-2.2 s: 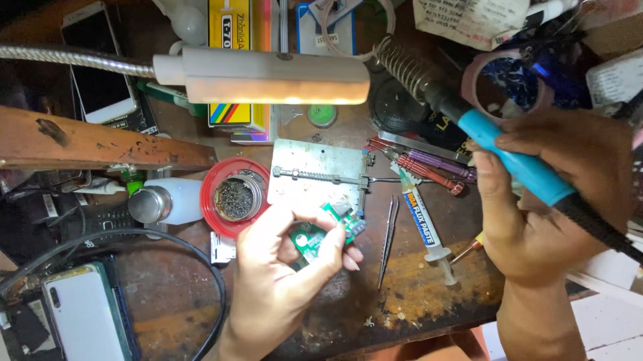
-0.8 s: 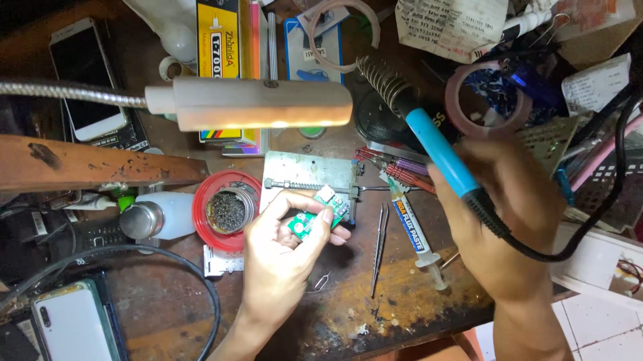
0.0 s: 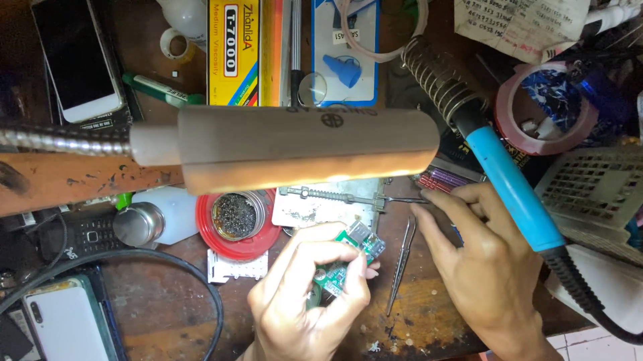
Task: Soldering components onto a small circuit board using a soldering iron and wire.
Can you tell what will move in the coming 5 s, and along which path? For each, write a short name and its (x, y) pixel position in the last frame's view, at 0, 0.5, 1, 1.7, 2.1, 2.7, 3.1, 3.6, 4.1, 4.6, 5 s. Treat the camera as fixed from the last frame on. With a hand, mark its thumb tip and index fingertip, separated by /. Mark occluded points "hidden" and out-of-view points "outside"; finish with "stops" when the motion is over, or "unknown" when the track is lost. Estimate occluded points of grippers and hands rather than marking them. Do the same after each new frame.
small green circuit board: (349, 258) (329, 258) (352, 248) stops
small metal blade: hidden hidden (412, 246) (388, 242) hidden hidden hidden hidden hidden hidden hidden
left hand: (359, 259)/(347, 247) (346, 265)/(343, 230) (362, 246)/(356, 208) (367, 249)/(360, 215) (366, 250)/(359, 215) (367, 248)/(354, 214) (369, 248)/(354, 215) (366, 249)/(353, 217) (363, 248)/(350, 215) stops
right hand: (419, 216)/(431, 193) (436, 246)/(442, 239) (408, 261)/(419, 244) (395, 245)/(400, 226) (392, 248)/(398, 228) (386, 246)/(394, 227) (383, 242)/(393, 226) (383, 242)/(394, 226) (382, 242)/(390, 225) stops

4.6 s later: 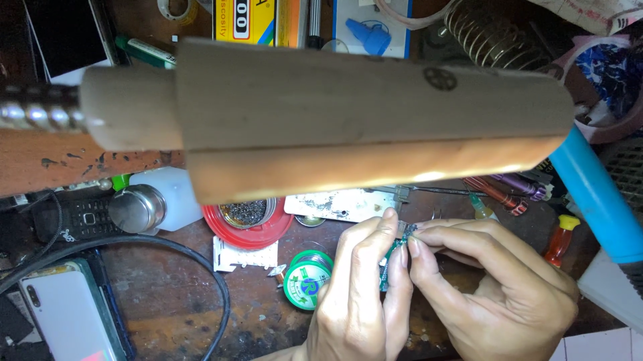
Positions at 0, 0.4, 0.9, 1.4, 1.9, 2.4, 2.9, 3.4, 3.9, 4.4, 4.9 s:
small green circuit board: (393, 254) (392, 252) (394, 252) (395, 249) (398, 235) (376, 210) (376, 209) (373, 213) (381, 211) (389, 227) (386, 225)
metal circuit board holder: (344, 204) (344, 204) (344, 204) (344, 204) (344, 204) (365, 185) (359, 156) stops
left hand: (398, 251)/(387, 214) (396, 248)/(385, 212) (399, 248)/(389, 212) (404, 247)/(387, 225) (403, 249)/(393, 206) (383, 233)/(376, 214) (371, 228)/(365, 207) (391, 241)/(379, 212) (380, 244)/(379, 229) (391, 253)/(384, 225) (380, 253)/(379, 230)
right hand: (417, 241)/(429, 224) (416, 241)/(430, 222) (419, 241)/(429, 222) (418, 240)/(432, 223) (421, 234)/(434, 214) (416, 222)/(418, 203) (408, 212)/(409, 193) (418, 215)/(420, 198) (423, 226)/(421, 213) (426, 233)/(429, 220) (427, 230)/(432, 219)

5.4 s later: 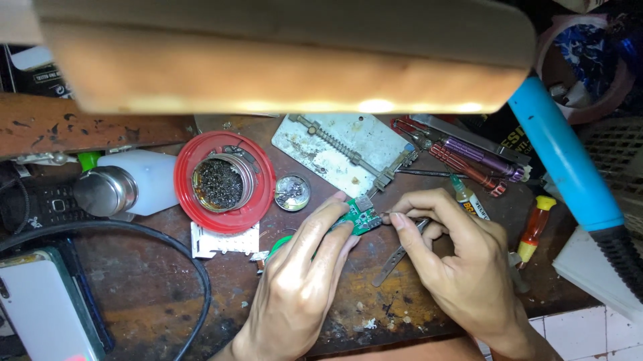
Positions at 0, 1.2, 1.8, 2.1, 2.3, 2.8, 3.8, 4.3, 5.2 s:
small green circuit board: (359, 217) (355, 223) (354, 226) (352, 226) (352, 226) (346, 227) stops
small metal blade: (385, 216) (374, 223) hidden hidden hidden hidden (362, 224) hidden hidden
left hand: (349, 245)/(348, 220) (346, 258)/(344, 224) (346, 263)/(346, 222) (345, 261)/(344, 221) (345, 262)/(342, 221) (341, 261)/(339, 222) (338, 253)/(335, 224) (338, 250)/(336, 225) (340, 247)/(336, 224)
right hand: (396, 221)/(402, 207) (388, 234)/(390, 219) (384, 236)/(379, 219) (380, 237)/(379, 222) (380, 236)/(379, 222) (377, 237)/(374, 222) (381, 236)/(376, 219) (376, 239)/(371, 223) (375, 239)/(372, 223)

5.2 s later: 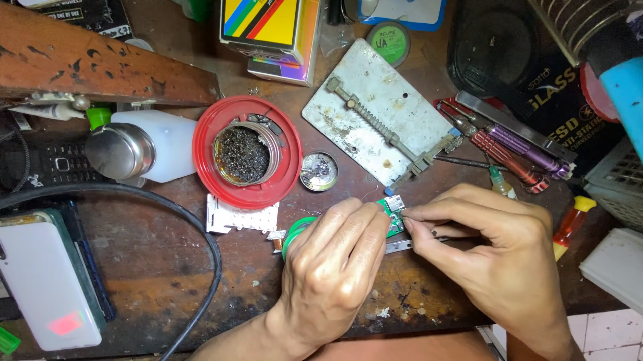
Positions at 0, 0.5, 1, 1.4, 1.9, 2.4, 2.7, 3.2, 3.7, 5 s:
small green circuit board: (391, 217) (390, 217) (391, 215) (392, 216) (397, 215) (399, 220) (425, 244) (428, 255) (425, 257) (433, 270)
small metal blade: hidden hidden hidden hidden (412, 205) (442, 180) (446, 173) stops
left hand: (380, 233)/(382, 209) (380, 231)/(380, 209) (379, 228)/(381, 208) (380, 227)/(382, 206) (384, 227)/(386, 205) (400, 240)/(396, 196) (440, 250)/(414, 198) (476, 264)/(427, 204) (465, 264)/(419, 206) (484, 313)/(426, 209)
right hand: (415, 228)/(414, 211) (412, 228)/(412, 214) (415, 223)/(413, 209) (412, 225)/(413, 212) (426, 212)/(423, 196) (448, 200)/(454, 178) (462, 235)/(456, 186) (478, 254)/(472, 219) (476, 262)/(472, 235) (470, 243)/(459, 219)

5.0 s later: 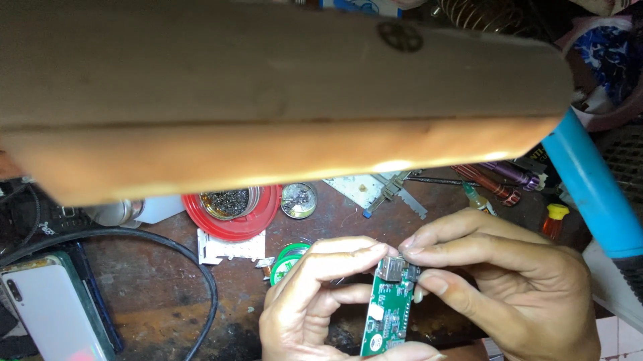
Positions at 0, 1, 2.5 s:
small green circuit board: (391, 306) (363, 257) (378, 286)
metal tweezers: hidden (395, 259) (470, 313)
left hand: (431, 351)/(380, 249) (358, 261)/(343, 197) (379, 303)/(378, 242)
right hand: (432, 274)/(417, 253) (409, 254)/(415, 233) (429, 302)/(461, 286)

